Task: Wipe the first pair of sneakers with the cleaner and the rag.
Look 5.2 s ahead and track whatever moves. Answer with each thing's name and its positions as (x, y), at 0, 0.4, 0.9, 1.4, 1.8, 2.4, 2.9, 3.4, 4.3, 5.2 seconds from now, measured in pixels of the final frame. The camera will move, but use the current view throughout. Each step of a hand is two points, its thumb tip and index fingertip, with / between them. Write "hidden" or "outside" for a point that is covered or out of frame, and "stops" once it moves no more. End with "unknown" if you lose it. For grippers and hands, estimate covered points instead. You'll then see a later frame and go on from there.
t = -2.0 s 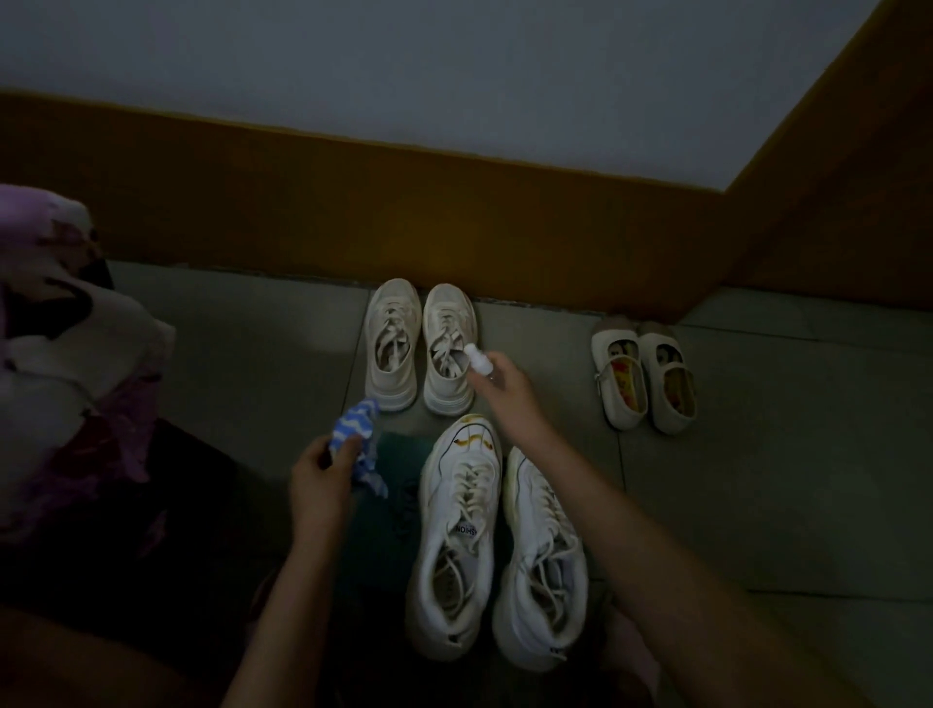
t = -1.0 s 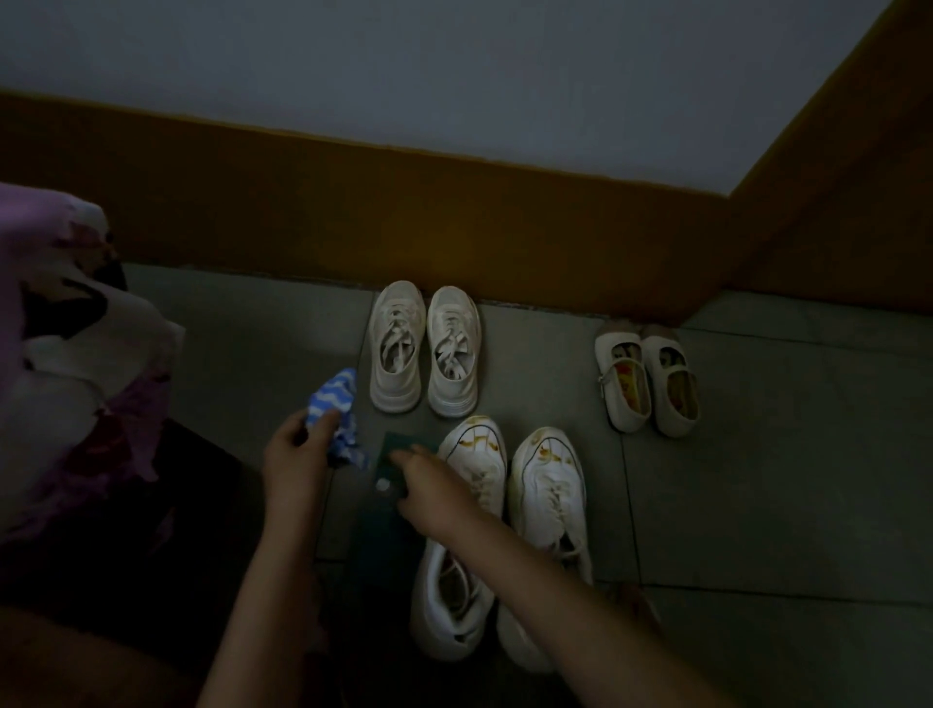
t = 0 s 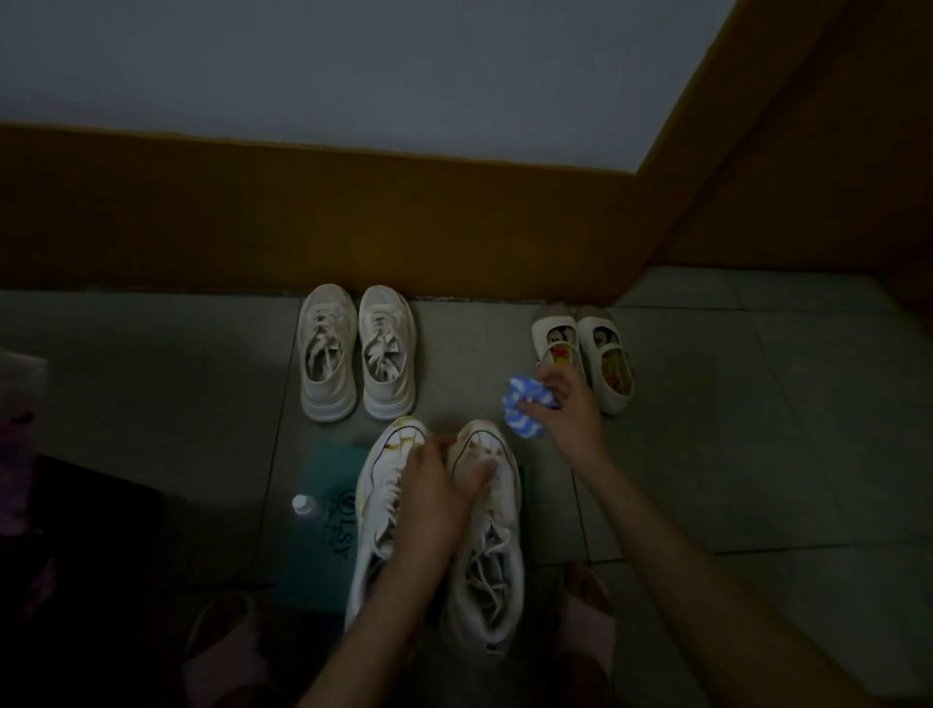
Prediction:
blue and white rag: (528, 406) (483, 432) (501, 454) (547, 461) (464, 446) (538, 439) (467, 445) (522, 463) (529, 472) (538, 470)
left hand: (494, 458)/(456, 440) (521, 522)/(450, 467) (501, 519)/(449, 472) (499, 522)/(449, 474) (497, 518)/(448, 470) (496, 522)/(449, 473) (498, 520)/(454, 469) (497, 520)/(453, 472) stops
right hand: (514, 405)/(532, 381) (482, 435)/(469, 415) (520, 468)/(494, 451) (553, 467)/(539, 452) (461, 441)/(457, 439) (553, 438)/(536, 434) (485, 450)/(472, 455) (525, 491)/(515, 479) (521, 477)/(519, 454) (539, 464)/(538, 456)

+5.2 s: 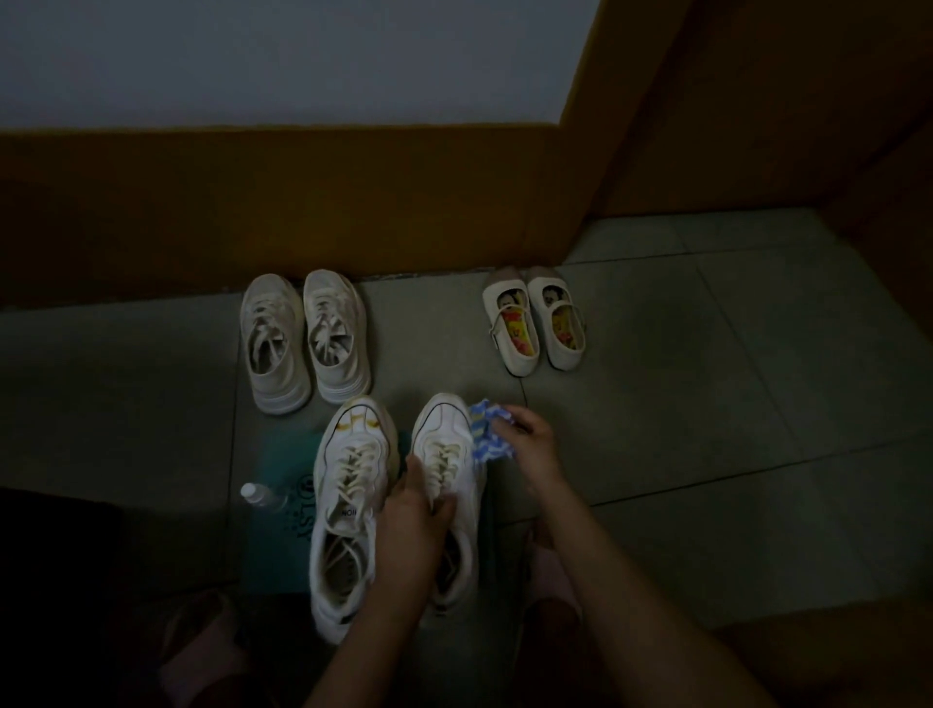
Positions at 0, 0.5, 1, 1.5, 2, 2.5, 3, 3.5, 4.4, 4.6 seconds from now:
blue and white rag: (490, 431) (483, 417) (499, 496) (466, 407) (472, 458) (470, 513) (481, 558) (480, 601) (407, 480) (378, 463)
white sneaker with black toe piping: (445, 504) (446, 503) (447, 503) (447, 504) (447, 507) (445, 507) (446, 512) (449, 513) (437, 546) (440, 521)
left hand: (449, 488)/(408, 447) (446, 487)/(405, 448) (446, 490)/(409, 452) (445, 487)/(407, 448) (443, 489)/(411, 460) (440, 488)/(408, 455) (441, 488)/(413, 463) (442, 489)/(413, 459) (400, 456)/(408, 448) (362, 437)/(371, 427)
right hand: (490, 425)/(489, 418) (471, 423)/(477, 438) (494, 491)/(486, 489) (461, 406)/(457, 397) (476, 460)/(468, 446) (476, 517)/(470, 498) (472, 556)/(469, 541) (481, 610)/(472, 586) (424, 473)/(420, 455) (418, 471)/(466, 437)

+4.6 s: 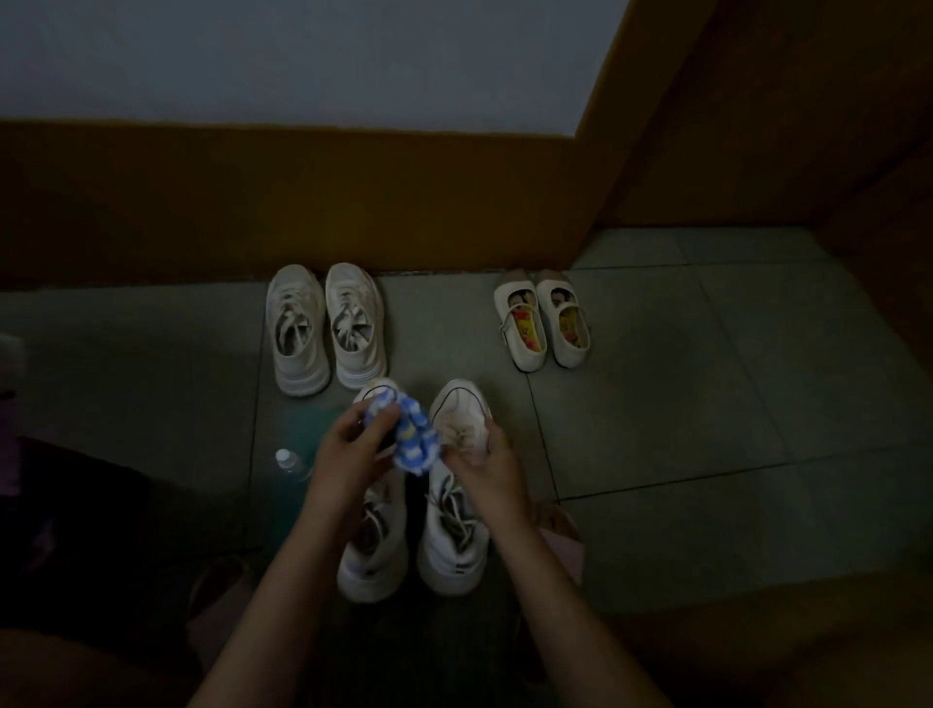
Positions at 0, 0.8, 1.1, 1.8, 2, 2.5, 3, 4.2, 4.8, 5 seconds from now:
blue and white rag: (407, 431) (461, 368) (475, 384) (465, 465) (462, 469) (484, 387) (479, 446) (459, 558) (412, 519) (387, 476)
white sneaker with black toe piping: (456, 491) (474, 484) (478, 483) (490, 482) (488, 483) (488, 487) (489, 485) (479, 484) (463, 488) (459, 490)
left hand: (394, 406)/(400, 399) (464, 371)/(467, 340) (474, 383)/(479, 371) (461, 459)/(462, 455) (461, 459)/(465, 461) (477, 389)/(478, 387) (474, 448)/(487, 431) (453, 563)/(467, 542) (410, 512)/(422, 517) (381, 467)/(398, 477)
right hand: (439, 443)/(481, 418) (461, 470)/(495, 425) (470, 470)/(496, 430) (493, 478)/(503, 442) (489, 474)/(499, 440) (488, 469)/(503, 432) (490, 467)/(499, 431) (491, 473)/(495, 436) (469, 475)/(478, 436) (455, 474)/(468, 435)

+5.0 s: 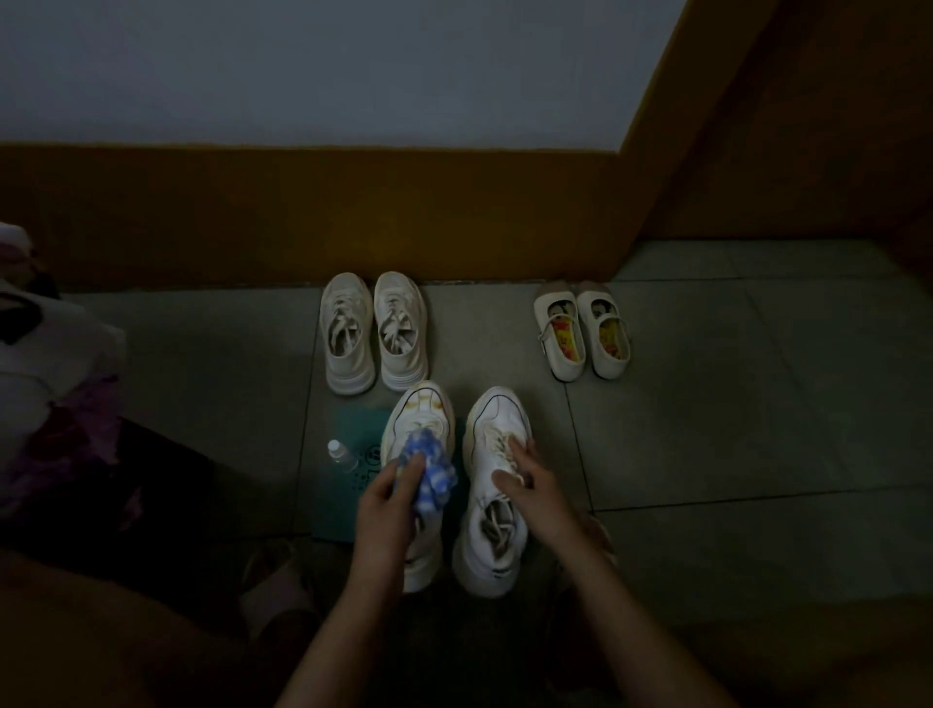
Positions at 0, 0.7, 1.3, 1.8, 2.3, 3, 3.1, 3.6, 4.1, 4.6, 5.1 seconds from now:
blue and white rag: (427, 469) (474, 397) (413, 389) (430, 405) (446, 393) (430, 406) (429, 416) (427, 464) (462, 413) (412, 418) (332, 384)
white sneaker with black toe piping: (494, 491) (468, 462) stops
white sneaker with black toe piping: (417, 489) (417, 489) (415, 474) (413, 478) (411, 476) (401, 478) (400, 477) (403, 477) (411, 479) (397, 483) (398, 481)
left hand: (422, 460)/(438, 471) (427, 421)/(395, 406) (433, 465)/(393, 437) (426, 467)/(393, 439) (420, 465)/(388, 439) (408, 461)/(384, 437) (407, 459)/(385, 434) (405, 461)/(382, 437) (425, 464)/(389, 439) (397, 402)/(406, 388) (325, 365)/(325, 355)
right hand: (491, 474)/(504, 438) (470, 394)/(472, 374) (409, 391)/(408, 378) (435, 410)/(425, 396) (444, 385)/(445, 403) (430, 394)/(429, 400) (430, 405)/(429, 408) (428, 449)/(421, 460) (461, 405)/(459, 400) (406, 409)/(404, 402) (360, 467)/(430, 405)

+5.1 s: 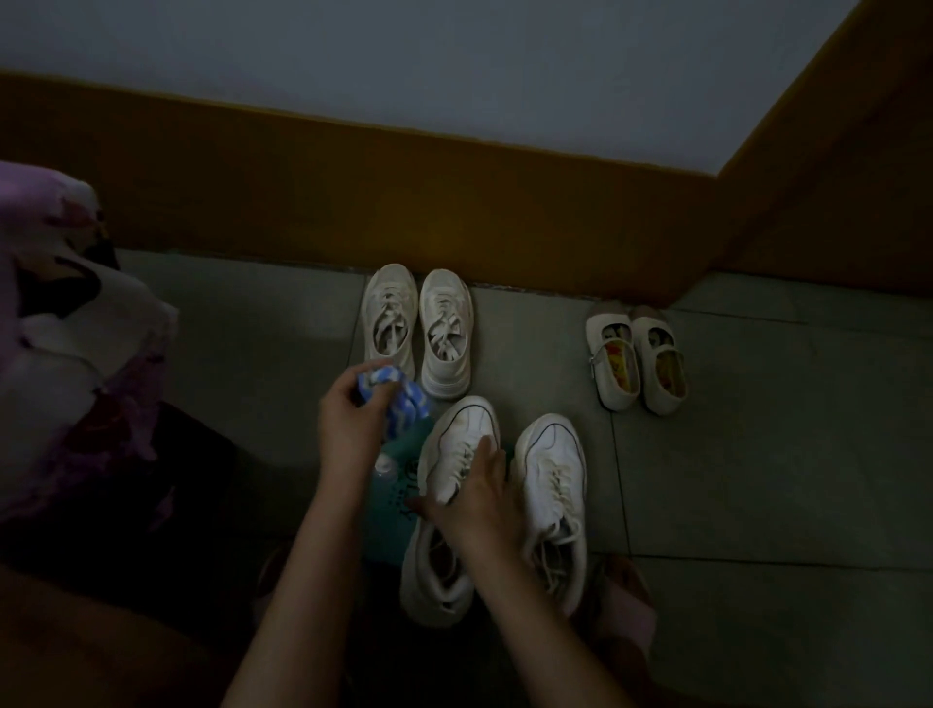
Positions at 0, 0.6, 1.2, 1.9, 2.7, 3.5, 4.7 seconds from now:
blue and white rag: (395, 397) (492, 402) (474, 427) (464, 409) (473, 424) (469, 411) (490, 406)
white sneaker with black toe piping: (448, 508) (457, 514) (467, 515) (460, 520) stops
left hand: (392, 376)/(390, 363) (493, 404)/(488, 402) (465, 430)/(474, 421) (451, 398)/(456, 394) (461, 431)/(470, 421) (453, 403)/(458, 398) (481, 401)/(488, 396)
right hand: (410, 489)/(489, 428) (463, 491)/(496, 439) (480, 484)/(480, 447) (480, 495)/(490, 448) (486, 496)/(487, 452) (481, 503)/(488, 456) (476, 503)/(483, 458)

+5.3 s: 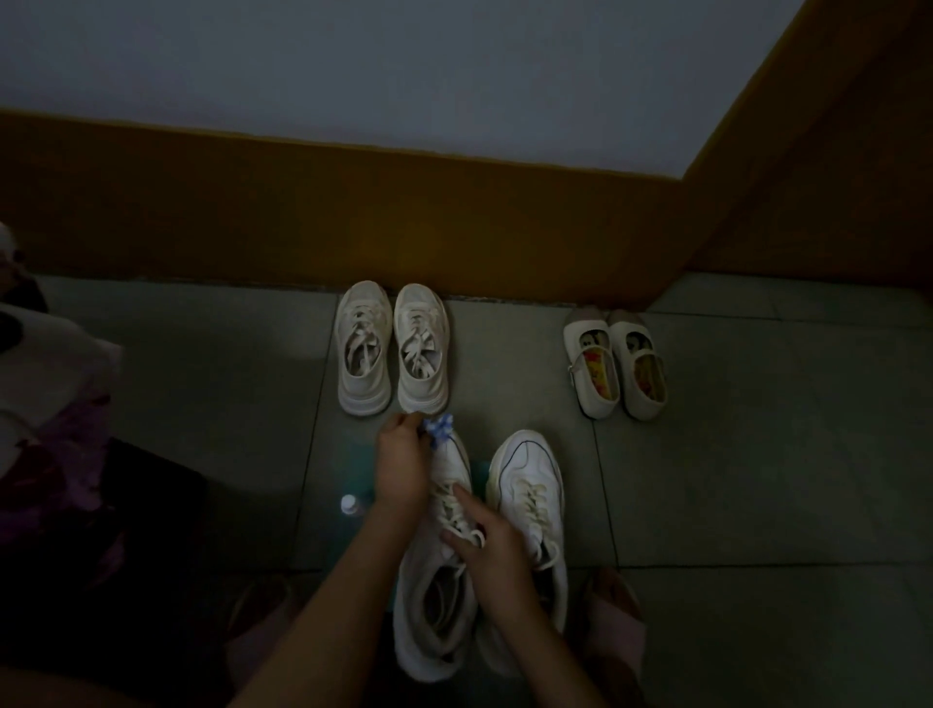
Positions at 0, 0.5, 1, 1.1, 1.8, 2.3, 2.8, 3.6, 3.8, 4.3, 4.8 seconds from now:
blue and white rag: (439, 429) (429, 463) (416, 507) (417, 518) (411, 590) (396, 638) (403, 540) (447, 392) (426, 423) (462, 439) (399, 440)
white sneaker with black toe piping: (436, 553) (439, 551) (438, 549) (437, 551) (435, 552) (432, 555) (433, 586) (436, 543) stops
left hand: (422, 434)/(427, 429) (415, 478)/(425, 461) (404, 524)/(414, 508) (406, 535)/(417, 524) (399, 608)/(405, 590) (389, 641)/(395, 645) (394, 527)/(416, 513) (483, 509)/(417, 463) (471, 514)/(414, 469) (453, 515)/(417, 467) (448, 511)/(417, 467)
right hand: (450, 534)/(451, 486) (450, 527)/(452, 484) (446, 528)/(453, 481) (446, 529)/(453, 483) (445, 531)/(452, 487) (436, 531)/(451, 485) (399, 587)/(403, 497) (437, 409)/(438, 388) (424, 432)/(414, 421) (461, 447)/(459, 447) (407, 438)/(406, 442)

